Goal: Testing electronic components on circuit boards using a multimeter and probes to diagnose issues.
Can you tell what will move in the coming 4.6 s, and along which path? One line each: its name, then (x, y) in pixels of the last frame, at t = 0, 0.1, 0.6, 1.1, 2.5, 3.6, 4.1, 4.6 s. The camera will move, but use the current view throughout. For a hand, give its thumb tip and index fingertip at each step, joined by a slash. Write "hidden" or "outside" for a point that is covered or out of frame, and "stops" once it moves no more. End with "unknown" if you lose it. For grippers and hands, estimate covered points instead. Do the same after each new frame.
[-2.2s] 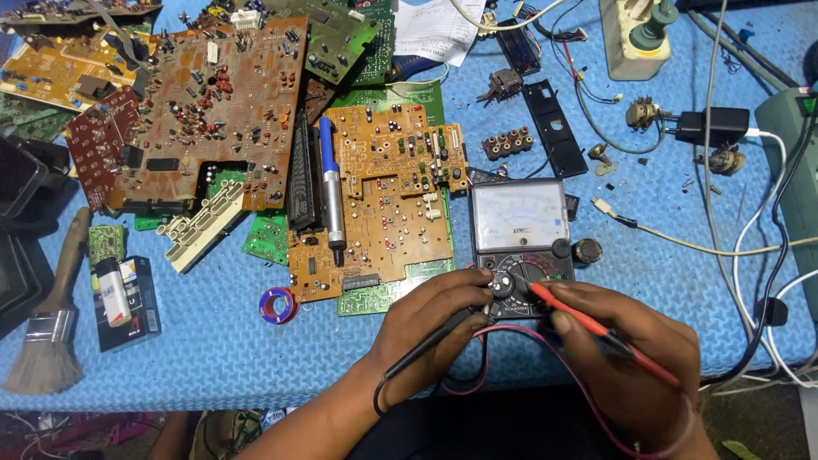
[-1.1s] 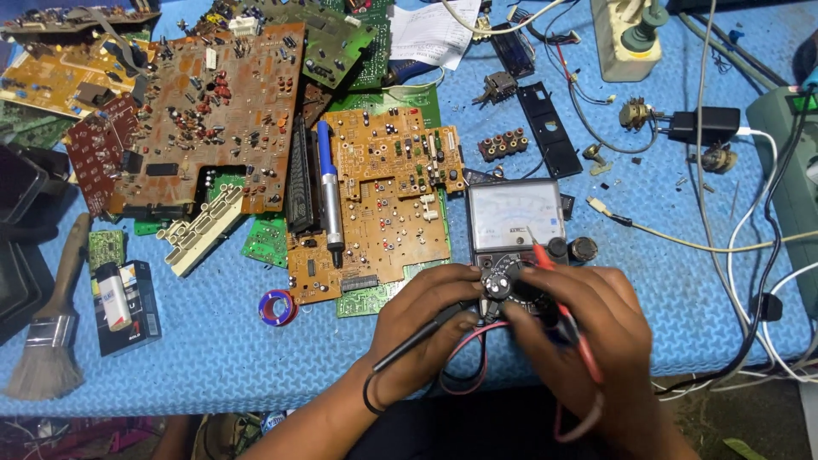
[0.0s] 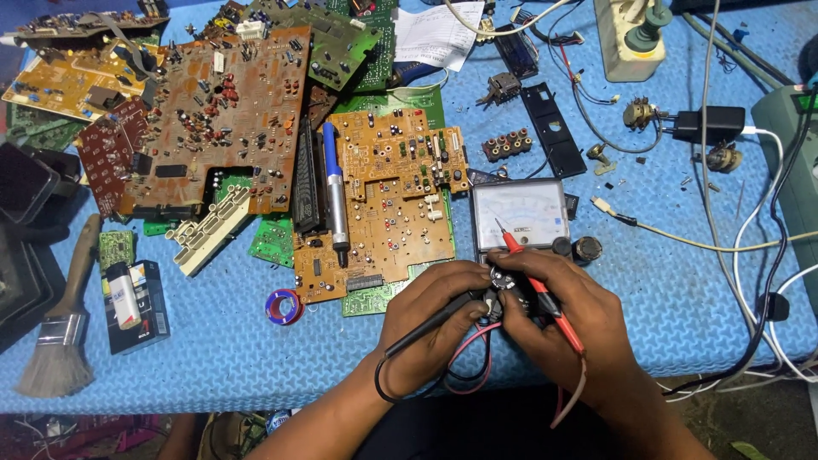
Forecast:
red multimeter probe: (542, 294) (542, 294) (588, 346) (596, 350) (653, 264) hidden hidden hidden
black multimeter probe: (429, 323) (431, 324) (431, 323) (433, 324) (546, 259) hidden hidden hidden
left hand: (479, 307)/(487, 282) (481, 305)/(487, 282) (482, 305)/(489, 282) (485, 304)/(491, 283) (476, 226)/(483, 218) (450, 315)/(470, 269) (326, 297)/(332, 283) (342, 255)/(324, 216)
right hand: (506, 296)/(501, 260) (507, 296)/(499, 261) (547, 321)/(525, 297) (561, 319)/(534, 300) (599, 255)/(596, 235) unknown

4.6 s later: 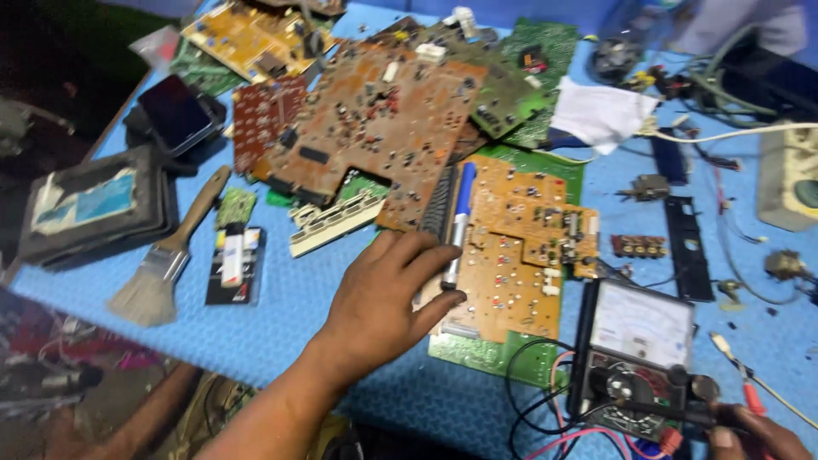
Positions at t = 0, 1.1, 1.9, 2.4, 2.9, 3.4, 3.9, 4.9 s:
red multimeter probe: hidden (745, 433) (752, 444) (748, 439) (748, 442) (761, 454) outside (767, 452)
black multimeter probe: hidden (661, 414) (659, 416) (660, 417) (657, 417) (658, 417) (659, 435) (655, 433)
small yellow circuit board: (537, 217) (554, 224) (549, 225) (533, 94) (487, 99) stops
large orange circuit board with display: (492, 275) (492, 275) (492, 275) (492, 275) (492, 275) (495, 263) (489, 260) (504, 224)
left hand: (460, 295)/(457, 252) (519, 251)/(553, 194) (573, 283)/(595, 214) (574, 147)/(574, 64) (557, 154)/(573, 131) (571, 195)/(581, 184) (566, 192)/(570, 184) (565, 111)/(578, 105)

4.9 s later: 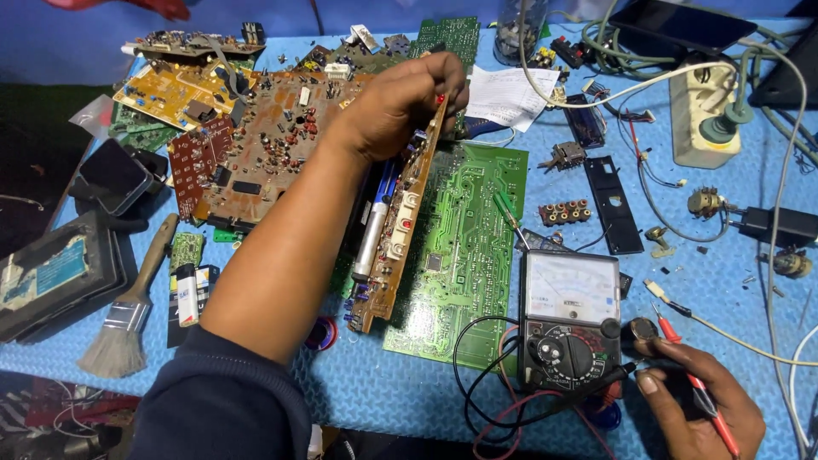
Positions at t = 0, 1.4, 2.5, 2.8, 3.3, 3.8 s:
red multimeter probe: (695, 381) (707, 384) (574, 209) (590, 212) (585, 238) (587, 230)
black multimeter probe: (596, 385) (586, 398) stops
large orange circuit board with display: (403, 217) (446, 210) (503, 198) (544, 238) (491, 274) (437, 273)
blue and silver desoldering pump: (376, 220) hidden hidden (425, 187) (412, 238) (375, 294)
left hand: (437, 102)/(445, 95) (410, 94)/(415, 108) (398, 219)/(422, 177) (416, 239)/(428, 197) (410, 260)/(394, 205) (371, 334)/(383, 244)
right hand: (639, 377)/(658, 345) (655, 384)/(672, 347) (550, 220)/(554, 178) (540, 224)/(569, 183) (521, 248)/(553, 203) (526, 240)/(555, 197)

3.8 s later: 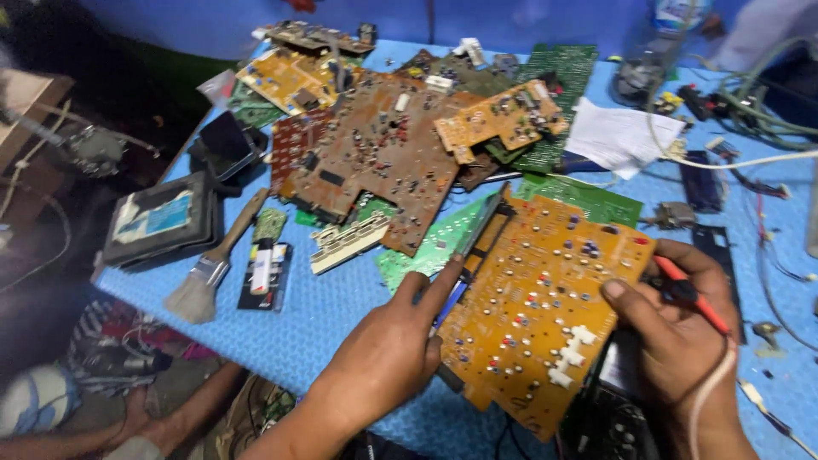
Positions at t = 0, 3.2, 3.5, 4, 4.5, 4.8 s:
red multimeter probe: (688, 294) hidden (772, 278) (729, 267) (702, 280) (735, 274)
large orange circuit board with display: (537, 307) hidden (578, 293) (537, 268) (518, 226) (529, 217)
blue and silver desoldering pump: (447, 304) (321, 300) stops
large green circuit board: (556, 275) (494, 254) (497, 282) (545, 284) stops
left hand: (430, 340)/(460, 255) (434, 258)/(437, 231) (445, 269)/(448, 242) (461, 271)/(451, 226) (466, 284)/(428, 235) (485, 297)/(437, 245)

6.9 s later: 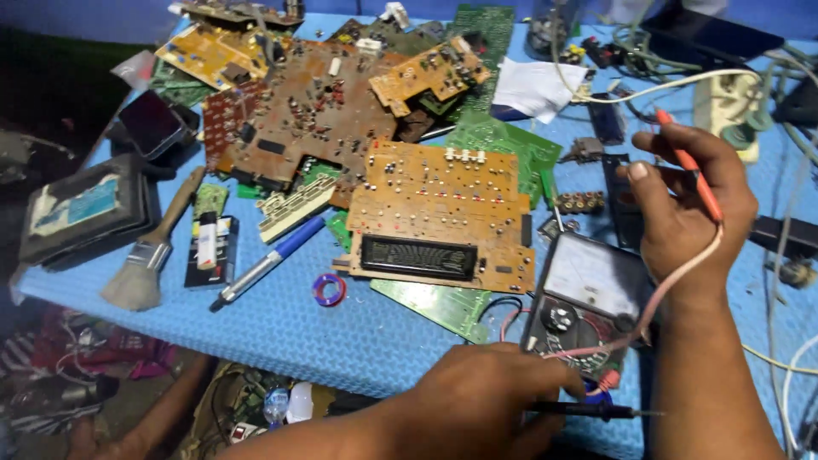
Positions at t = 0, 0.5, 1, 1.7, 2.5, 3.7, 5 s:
red multimeter probe: (690, 166) (636, 195) (599, 276) (732, 243) (669, 243) (647, 230) (487, 251)
black multimeter probe: (582, 410) (405, 312) (425, 353) (478, 293) (292, 190) (346, 138) (357, 136)
analog multimeter: (584, 307) (584, 307) (572, 305) (675, 272) (642, 286) (602, 284) (602, 284)
large orange circuit board with display: (438, 215) (438, 215) (438, 215) (438, 215) (438, 215) (438, 215) (469, 212)
left hand: (551, 422)/(567, 390) (417, 338)/(391, 315) (441, 381)/(426, 339) (477, 305)/(479, 272) (268, 139)/(294, 106) (359, 139)/(361, 103) (353, 147)/(357, 114)
right hand: (637, 168)/(667, 138) (599, 197)/(601, 174) (556, 411)/(564, 273) (664, 378)/(683, 231) (631, 374)/(636, 244) (624, 388)/(630, 181) (466, 305)/(453, 269)

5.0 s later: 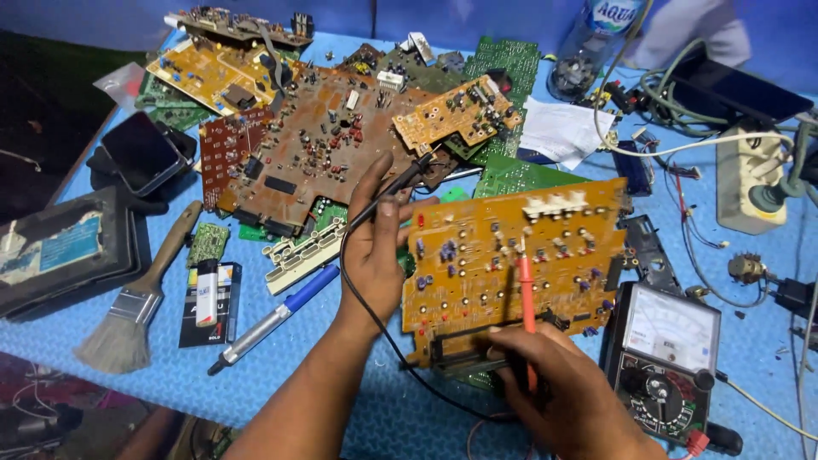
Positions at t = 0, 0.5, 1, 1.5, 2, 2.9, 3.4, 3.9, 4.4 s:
red multimeter probe: (528, 313) (563, 274) (640, 271) outside (696, 274) (546, 219) (546, 228) (584, 245) (526, 292)
black multimeter probe: (394, 188) (391, 197) (399, 204) (437, 203) (426, 200) (398, 256) (383, 248) (393, 244) (397, 237)
large orange circuit board with display: (514, 275) (493, 265) (500, 265) (551, 277) (549, 262) (546, 268) stops
left hand: (390, 202)/(389, 159) (388, 208)/(398, 179) (402, 217)/(410, 186) (430, 219)/(445, 182) (440, 200)/(438, 176) (424, 240)/(437, 224) (423, 233)/(430, 218) (431, 233)/(441, 220) (430, 227)/(438, 217)
right hand: (503, 371)/(491, 333) (576, 379)/(528, 249) (695, 334)/(614, 247) (815, 375)/(815, 287) (705, 315)/(690, 257) (500, 219)/(529, 187) (505, 224)/(529, 196) (554, 255)/(562, 195) (508, 288)/(515, 266)

